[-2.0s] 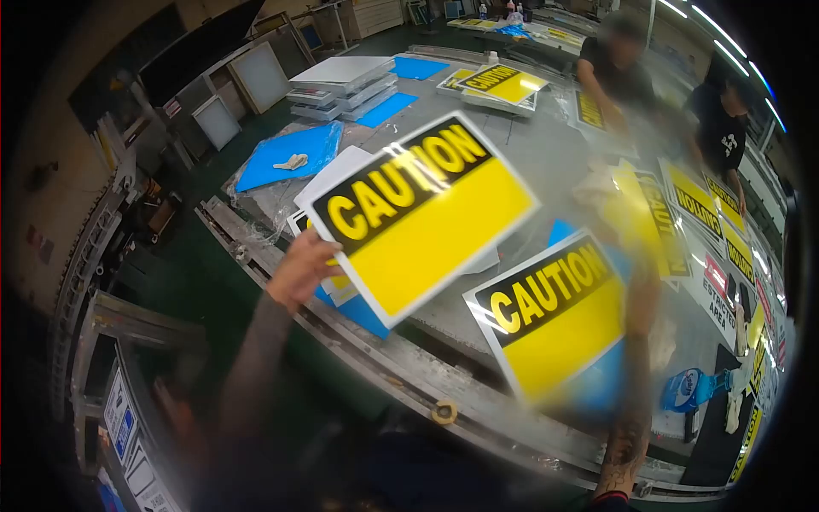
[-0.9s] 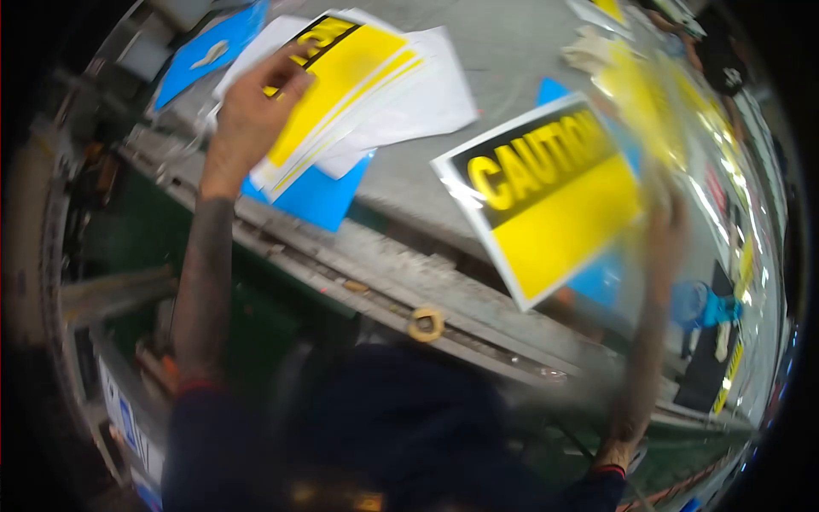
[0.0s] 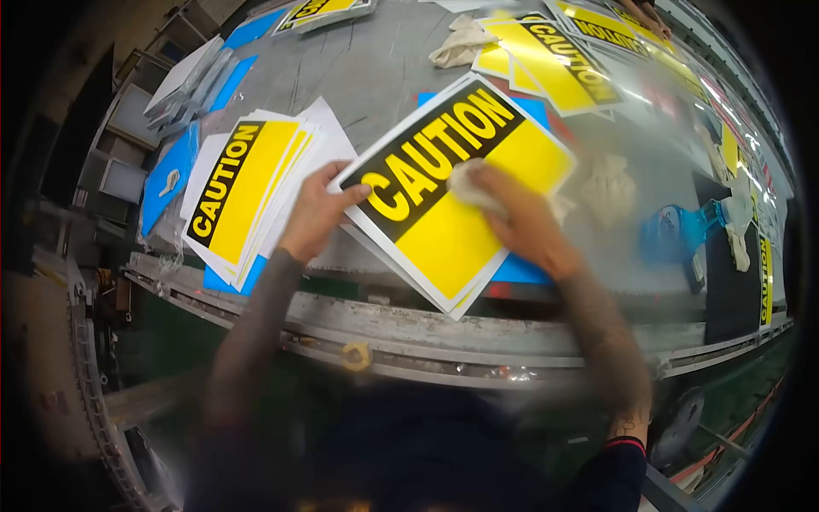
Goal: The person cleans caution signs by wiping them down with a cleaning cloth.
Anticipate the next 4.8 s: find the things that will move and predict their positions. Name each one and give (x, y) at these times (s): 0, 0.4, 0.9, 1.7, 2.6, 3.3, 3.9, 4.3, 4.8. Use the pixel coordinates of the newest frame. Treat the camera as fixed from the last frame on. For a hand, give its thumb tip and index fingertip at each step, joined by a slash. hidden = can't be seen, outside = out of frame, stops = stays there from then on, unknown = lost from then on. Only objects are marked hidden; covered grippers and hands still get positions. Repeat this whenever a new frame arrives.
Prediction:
yellow caution sign: (454, 189) (463, 193) (463, 189) (456, 183) (460, 171) (462, 171) (462, 183) (460, 179) (459, 177)
cream cleaning cloth: (473, 186) (481, 195) (472, 193) (541, 143) (519, 181) (519, 181) (519, 181) (519, 181) (532, 101)
small translucent white bottle: hidden hidden hidden hidden (611, 181) (515, 192) (742, 226) hidden hidden
left hand: (370, 193)/(365, 175) (369, 201)/(375, 188) (352, 191)/(346, 179) (383, 220)/(388, 204) (377, 216)/(383, 198) (379, 217)/(386, 201) (379, 218)/(385, 199) (377, 211)/(384, 193) (379, 216)/(380, 183)
right hand: (481, 221)/(465, 187) (496, 216)/(477, 190) (484, 216)/(463, 188) (545, 157)/(534, 133) (581, 193)/(580, 176) (481, 202)/(488, 183) (726, 176)/(722, 176) (662, 248)/(687, 236) (541, 116)/(544, 89)

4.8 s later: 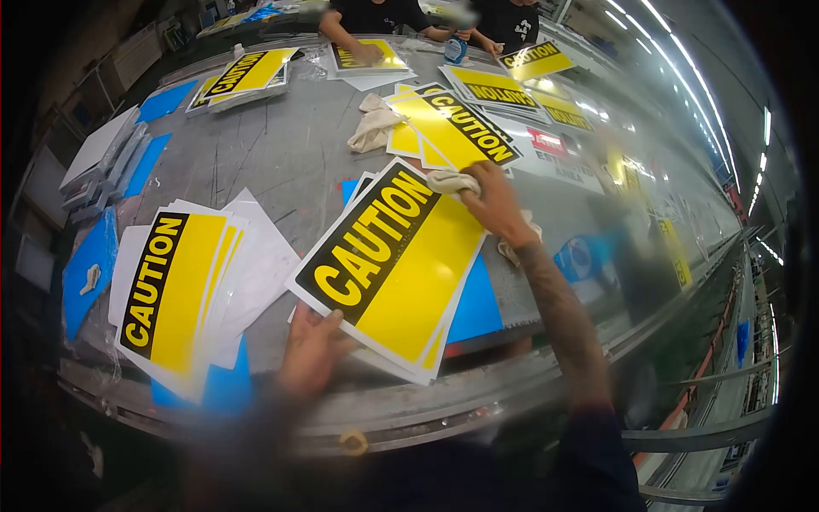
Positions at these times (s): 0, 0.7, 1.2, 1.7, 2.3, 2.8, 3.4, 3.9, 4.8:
cream cleaning cloth: (457, 184) (437, 215) (415, 256) (475, 221) (454, 274) stops
left hand: (341, 311)/(330, 279) (339, 311)/(330, 285) (339, 310)/(331, 285) (341, 315)/(331, 288) (343, 315)/(333, 288) (344, 313)/(329, 288) (345, 311)/(334, 289) (344, 310)/(333, 289) (354, 318)/(344, 301)
right hand: (461, 193)/(462, 169) (434, 228)/(437, 204) (420, 277)/(416, 241) (466, 233)/(476, 219) (484, 209)/(484, 206) stops

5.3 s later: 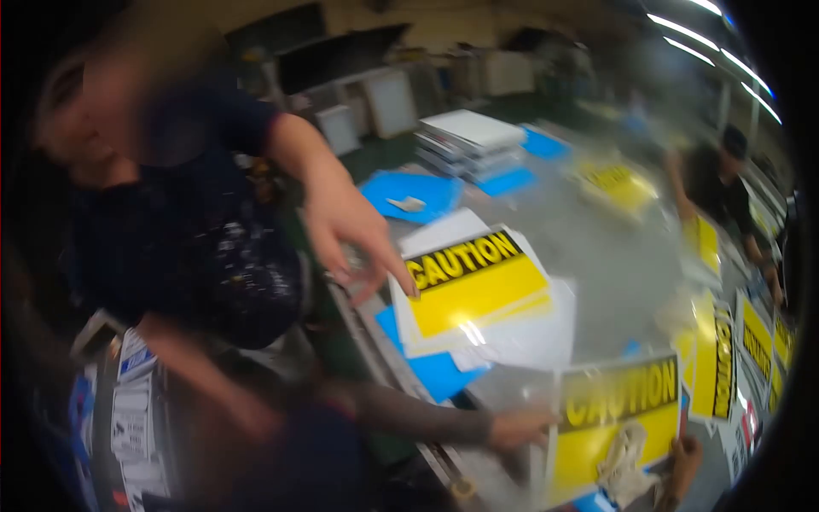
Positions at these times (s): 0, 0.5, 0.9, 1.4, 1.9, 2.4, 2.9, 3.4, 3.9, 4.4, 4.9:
yellow caution sign: (617, 429) (626, 415) (623, 425) (627, 421) (628, 424) (614, 421) (594, 423) (599, 430) (621, 422) (619, 424) (612, 430)
smartphone in cartoon case: hidden hidden hidden hidden hidden hidden hidden hidden hidden (768, 332) (639, 303)
left hand: (560, 418)/(571, 397) (566, 414)/(580, 386) (567, 421)/(577, 400) (556, 415)/(566, 392) (567, 419)/(580, 399) (553, 418)/(560, 390) (530, 424)/(525, 395) (537, 429)/(533, 398) (547, 430)/(556, 397) (551, 430)/(559, 407) (564, 431)/(570, 401)
right hand: (677, 442)/(677, 440) (679, 445)/(679, 437) (686, 442)/(676, 446) (683, 438)/(677, 440) (686, 442)/(676, 443) (740, 416)/(738, 414) unknown

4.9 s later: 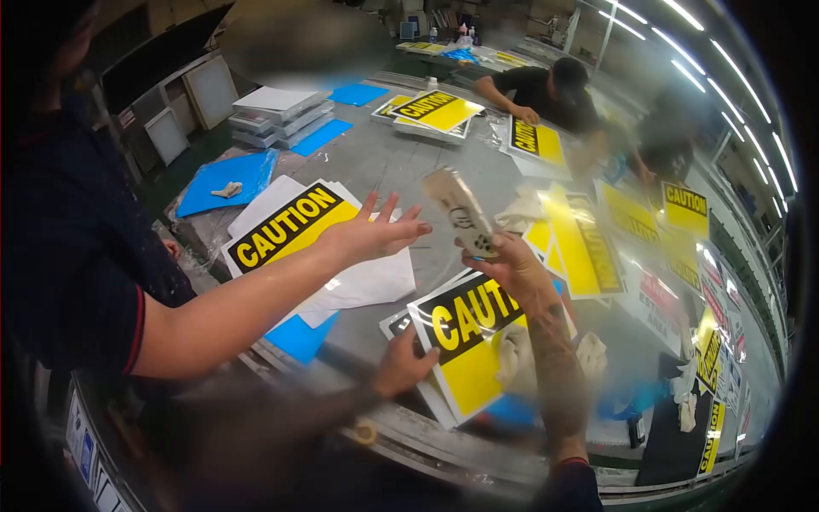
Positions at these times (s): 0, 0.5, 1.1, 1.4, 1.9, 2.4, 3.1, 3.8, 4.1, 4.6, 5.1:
yellow caution sign: (486, 335) (491, 332) (495, 336) (492, 318) (478, 326) (486, 325) stops
cream cleaning cloth: (517, 361) (514, 358) (511, 354) (514, 319) (481, 318) (446, 316) (517, 280) (448, 301) (481, 304) (451, 314) (458, 339)
smartphone in cartoon case: (461, 212) (372, 209) (266, 162) (266, 162) (266, 162) (266, 162) (266, 162) (266, 162) (266, 162) (266, 162) hidden
left hand: (436, 351)/(430, 322) (438, 348)/(432, 322) (436, 343)/(440, 315) (437, 350)/(448, 348) (438, 364)/(451, 340) (433, 343)/(444, 332) (436, 344)/(444, 334) (434, 344)/(444, 331) (435, 341)/(446, 332) (426, 343)/(444, 323) (430, 343)/(445, 325)
right hand: (492, 239)/(468, 226) (392, 241)/(401, 205) (497, 389)/(510, 355) (507, 339)/(518, 315) (467, 322)/(471, 295) (442, 330)/(442, 299) (507, 286)/(513, 264) (440, 315)/(440, 294) (472, 319)/(479, 291) (439, 333)/(433, 298) (443, 359)/(437, 330)

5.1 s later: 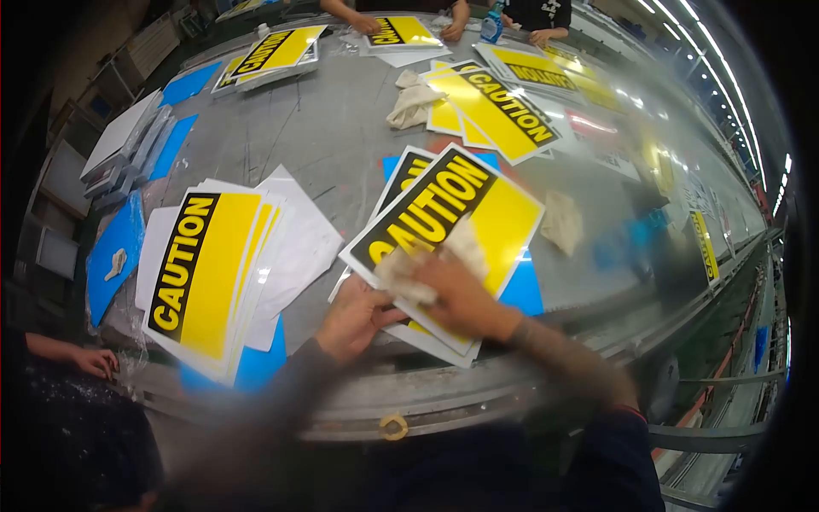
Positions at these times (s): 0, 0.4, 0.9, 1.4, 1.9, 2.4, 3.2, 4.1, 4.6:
cream cleaning cloth: (420, 269) (441, 240) (408, 221) (460, 156) (419, 206) (462, 158) (448, 340) (399, 288) (426, 263)
left hand: (394, 292)/(397, 262) (394, 293)/(396, 267) (395, 289)/(396, 264) (399, 292)/(402, 263) (395, 289)/(399, 258) (391, 293)/(395, 259) (383, 275)/(398, 257) stops
right hand: (418, 300)/(393, 274) (433, 268)/(415, 236) (413, 244)/(386, 218) (456, 168)/(455, 146) (413, 229)/(398, 210) (457, 168)/(456, 149) (459, 347)/(436, 334) (387, 263)/(379, 251) (418, 253)/(403, 241)

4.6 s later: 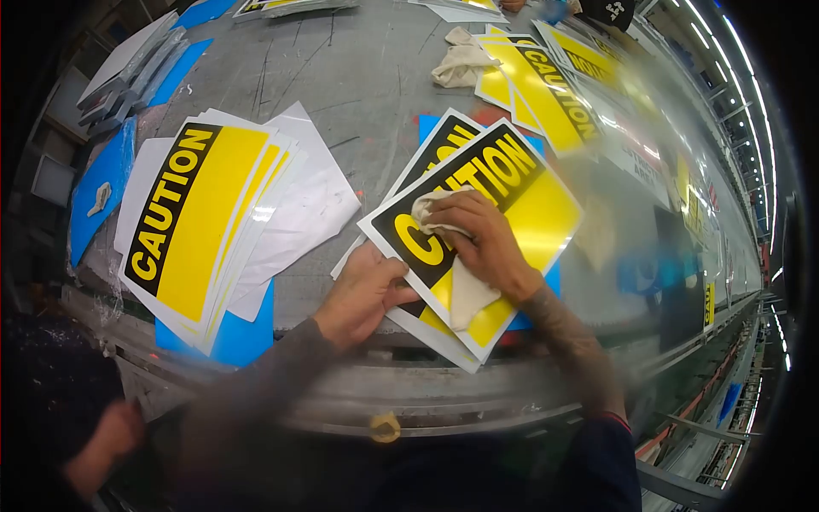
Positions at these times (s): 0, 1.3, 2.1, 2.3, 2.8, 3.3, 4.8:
yellow caution sign: (475, 234) (474, 237) (479, 247) (478, 235) (472, 242) (475, 240) (437, 292)
cream cleaning cloth: (454, 250) (449, 229) (400, 273) (406, 261) (503, 176) (479, 191) (511, 152)
left hand: (407, 264)/(418, 238) (419, 285)/(419, 258) (403, 305)/(419, 272) (404, 301)/(414, 260) (409, 303)/(424, 262) (411, 301)/(422, 262) (350, 344)/(357, 281)
right hand: (446, 236)/(432, 219) (435, 223)/(418, 189) (393, 280)/(358, 257) (402, 281)/(372, 248) (494, 161)/(497, 132) (468, 176)/(472, 144) (521, 148)/(518, 132)

